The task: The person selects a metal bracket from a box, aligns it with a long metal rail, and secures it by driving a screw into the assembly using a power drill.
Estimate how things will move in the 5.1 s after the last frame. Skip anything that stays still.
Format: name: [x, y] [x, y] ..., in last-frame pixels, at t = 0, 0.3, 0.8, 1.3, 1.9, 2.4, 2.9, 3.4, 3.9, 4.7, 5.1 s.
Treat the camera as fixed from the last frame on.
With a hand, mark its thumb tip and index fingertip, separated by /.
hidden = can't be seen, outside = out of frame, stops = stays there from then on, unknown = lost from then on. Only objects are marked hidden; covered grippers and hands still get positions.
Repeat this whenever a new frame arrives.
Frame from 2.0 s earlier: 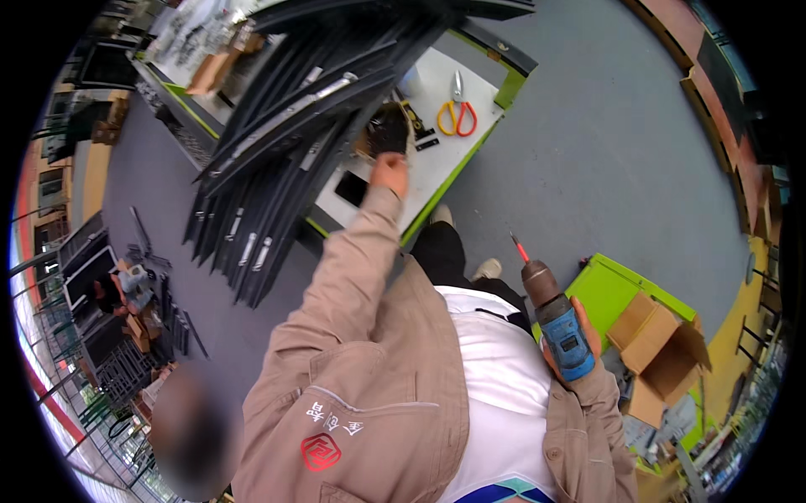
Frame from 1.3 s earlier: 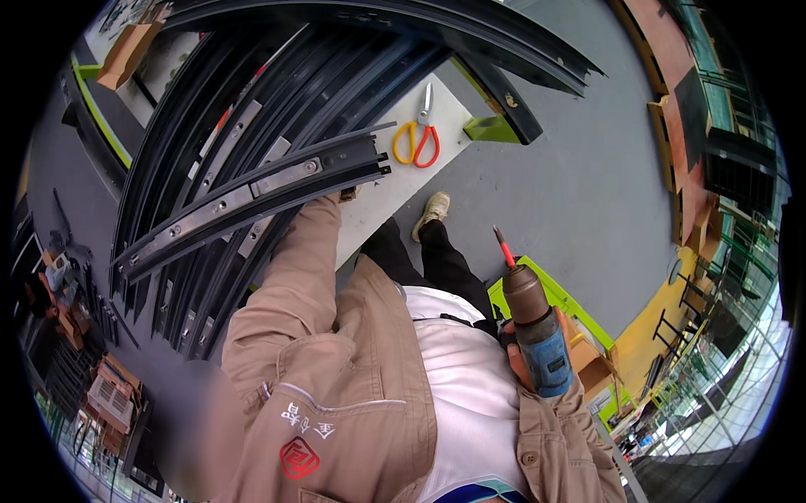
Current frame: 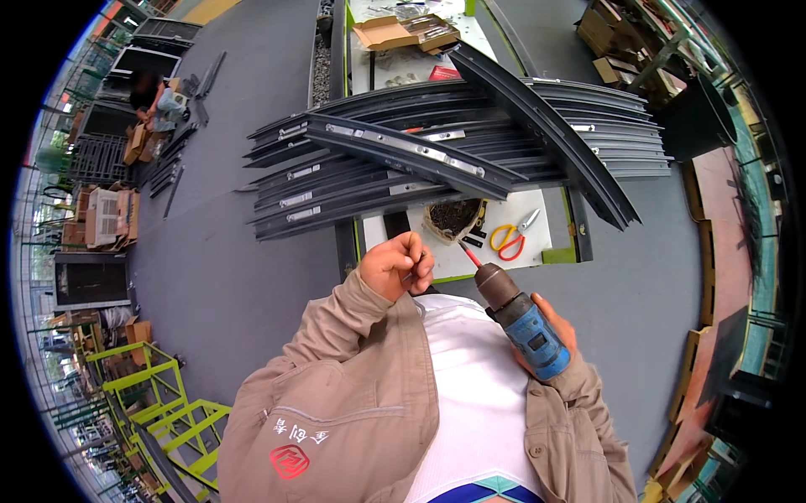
blue cordless power drill: [524, 327] [562, 282] [640, 150] [588, 142] [586, 130] stops
small metal screw: [414, 272] [391, 226] [366, 193] [392, 197] hidden hidden hidden hidden hidden hidden hidden
left hand: [410, 260]/[413, 256] [375, 222]/[381, 226] [352, 181]/[362, 188] [377, 186]/[387, 190] [440, 189]/[452, 196] [447, 201]/[458, 217] [382, 176]/[397, 144] [392, 174]/[400, 145] [410, 157]/[416, 135] unknown
right hand: [516, 337]/[532, 292] [529, 300]/[567, 257] [631, 185]/[652, 132] [609, 160]/[590, 120] [582, 147]/[567, 109] [456, 217]/[454, 201] [471, 164]/[476, 156] [468, 160]/[473, 157] [482, 140]/[490, 141] stops

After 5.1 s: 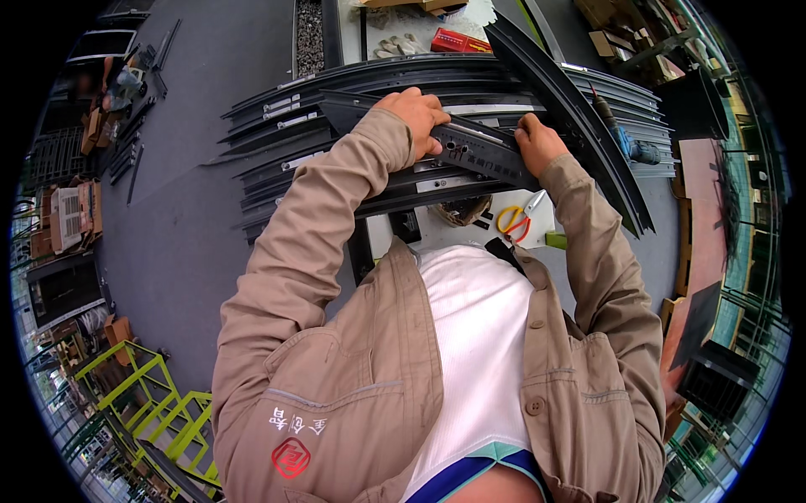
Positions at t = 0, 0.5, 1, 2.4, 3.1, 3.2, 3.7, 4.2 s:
blue cordless power drill: [622, 140] [622, 140] [622, 140] [623, 134] [688, 149] [707, 174] [577, 269] [573, 260]
small metal screw: hidden hidden hidden hidden hidden [481, 189] [458, 201] [457, 182]
left hand: [435, 146]/[443, 118] [437, 146]/[445, 118] [432, 154]/[449, 122] [478, 175]/[489, 186] [458, 187]/[470, 191] [462, 181]/[474, 187] [446, 171]/[463, 182] [442, 166]/[456, 176]
right hand: [517, 128]/[522, 128] [518, 128]/[523, 128] [522, 141]/[528, 137] [630, 155]/[625, 123] [675, 176]/[673, 150] [688, 214]/[680, 174] [569, 300]/[561, 256] [561, 291]/[554, 237]

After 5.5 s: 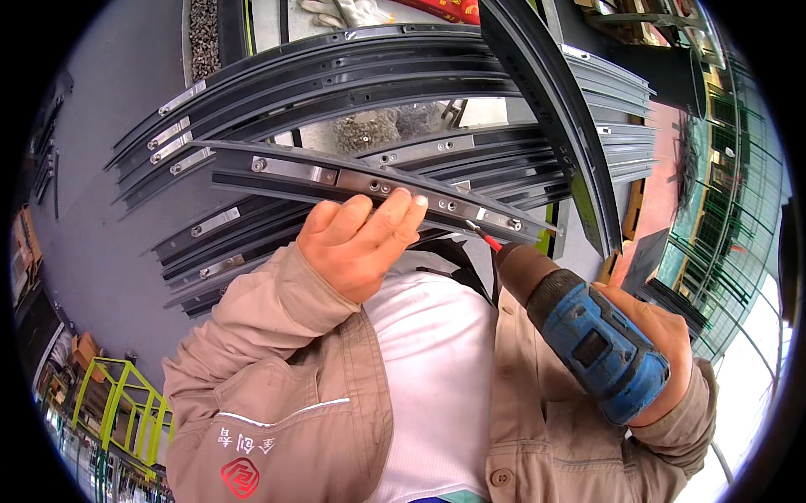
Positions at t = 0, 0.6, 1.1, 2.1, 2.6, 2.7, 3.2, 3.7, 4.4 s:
blue cordless power drill: [583, 333] [567, 310] [566, 303] [566, 290] [563, 285] [562, 285] [563, 286] [543, 359] [547, 376]
short dark metal rail with silver brackets: [384, 191] [379, 186] [378, 188] [380, 193] [377, 190] [377, 191] [371, 174] [394, 158] [394, 158]
small metal screw: [471, 225] [454, 210] [453, 209] [448, 206] [447, 206] [447, 207] [447, 205] hidden hidden
left hand: [404, 236]/[419, 204] [405, 228]/[418, 201] [402, 225]/[421, 199] [405, 227]/[424, 203] [401, 228]/[421, 200] [400, 227]/[420, 199] [394, 227]/[422, 196] [291, 285]/[402, 192] [394, 408]/[483, 292]
right hand: [584, 355]/[596, 290] [565, 335]/[570, 261] [564, 326]/[567, 257] [573, 307]/[566, 242] [573, 301]/[564, 237] [572, 300]/[562, 234] [591, 312]/[568, 239] [540, 386]/[532, 332] [536, 403]/[529, 361]

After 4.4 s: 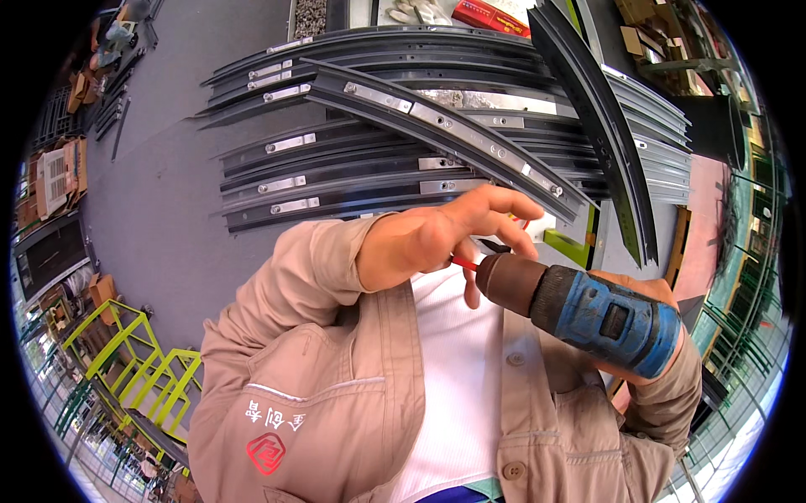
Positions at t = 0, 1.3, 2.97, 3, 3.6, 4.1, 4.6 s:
blue cordless power drill: [589, 314] [554, 333] [550, 333] [551, 333] [561, 307] [560, 290] [578, 259]
small metal screw: hidden hidden [458, 234] [457, 232] [464, 206] [463, 180] [464, 154]
left hand: [440, 203]/[527, 210] [454, 184]/[449, 177] [459, 213]/[471, 230] [456, 211]/[469, 229] [443, 182]/[469, 197] [443, 161]/[466, 171] [443, 136]/[468, 148]
right hand: [576, 352]/[571, 295] [543, 357]/[546, 333] [531, 354]/[546, 316] [530, 356]/[546, 318] [543, 322]/[553, 280] [555, 305]/[563, 253] [578, 275]/[580, 219]

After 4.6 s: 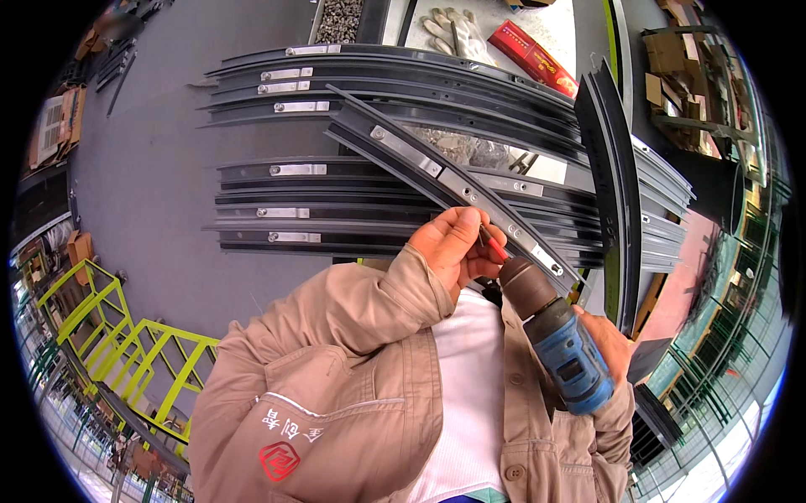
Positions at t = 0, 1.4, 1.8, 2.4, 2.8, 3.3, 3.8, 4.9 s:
blue cordless power drill: [562, 346] [557, 250] [554, 255] [572, 249] [571, 249] [553, 218] [557, 162] [584, 412]
short dark metal rail with silver brackets: [463, 192] [469, 193] [477, 193] [476, 195] [476, 195] [488, 173] [486, 163] [506, 217]
small metal screw: [482, 230] [462, 191] [461, 191] [465, 191] [464, 189] [470, 162] [468, 157] hidden
left hand: [465, 208]/[487, 223] [502, 272]/[518, 250] [501, 258]/[498, 248] [495, 265]/[498, 246] [495, 269]/[500, 244] [505, 253]/[516, 220] [504, 242]/[520, 212] [480, 213]/[511, 197]
right hand: [558, 357]/[573, 313] [580, 303]/[575, 222] [579, 300]/[570, 226] [589, 301]/[579, 220] [581, 294]/[579, 220] [588, 262]/[569, 184] [598, 226]/[566, 158] [556, 418]/[567, 406]

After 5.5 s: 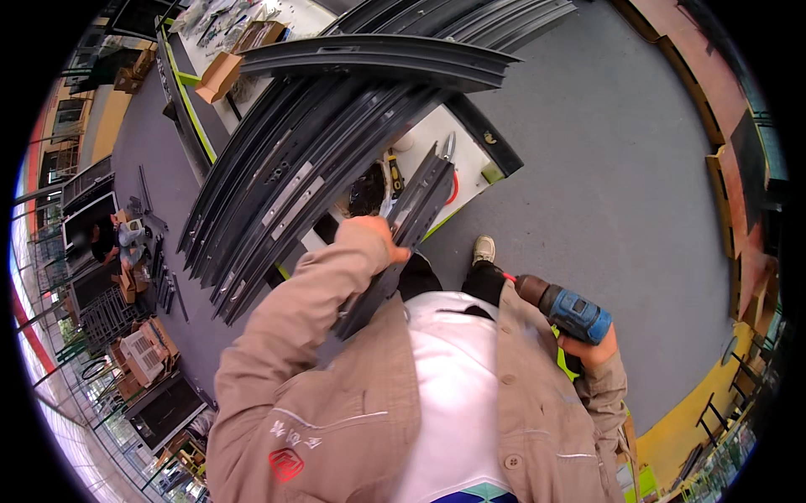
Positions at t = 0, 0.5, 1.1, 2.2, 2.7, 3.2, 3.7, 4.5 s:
blue cordless power drill: [569, 311] [570, 319] [445, 168] [417, 176] stops
short dark metal rail with silver brackets: [403, 233] [424, 136] [399, 193] stops
long black metal rail: [378, 59] [378, 59] [378, 59] [323, 77] [303, 181] [333, 123] [345, 111] [341, 91]
left hand: [407, 260]/[377, 242] [432, 157]/[413, 148] [387, 246]/[386, 243] [305, 226]/[313, 212] [246, 205]/[266, 207] [288, 243]/[273, 235] [303, 232]/[281, 217] [273, 191]/[255, 181]
right hand: [560, 344]/[558, 318] [562, 343]/[566, 313] [453, 193]/[459, 156] [365, 95]/[345, 53] [341, 189]/[302, 151] [383, 133]/[356, 94] [395, 123]/[373, 83] [411, 116]/[398, 70]

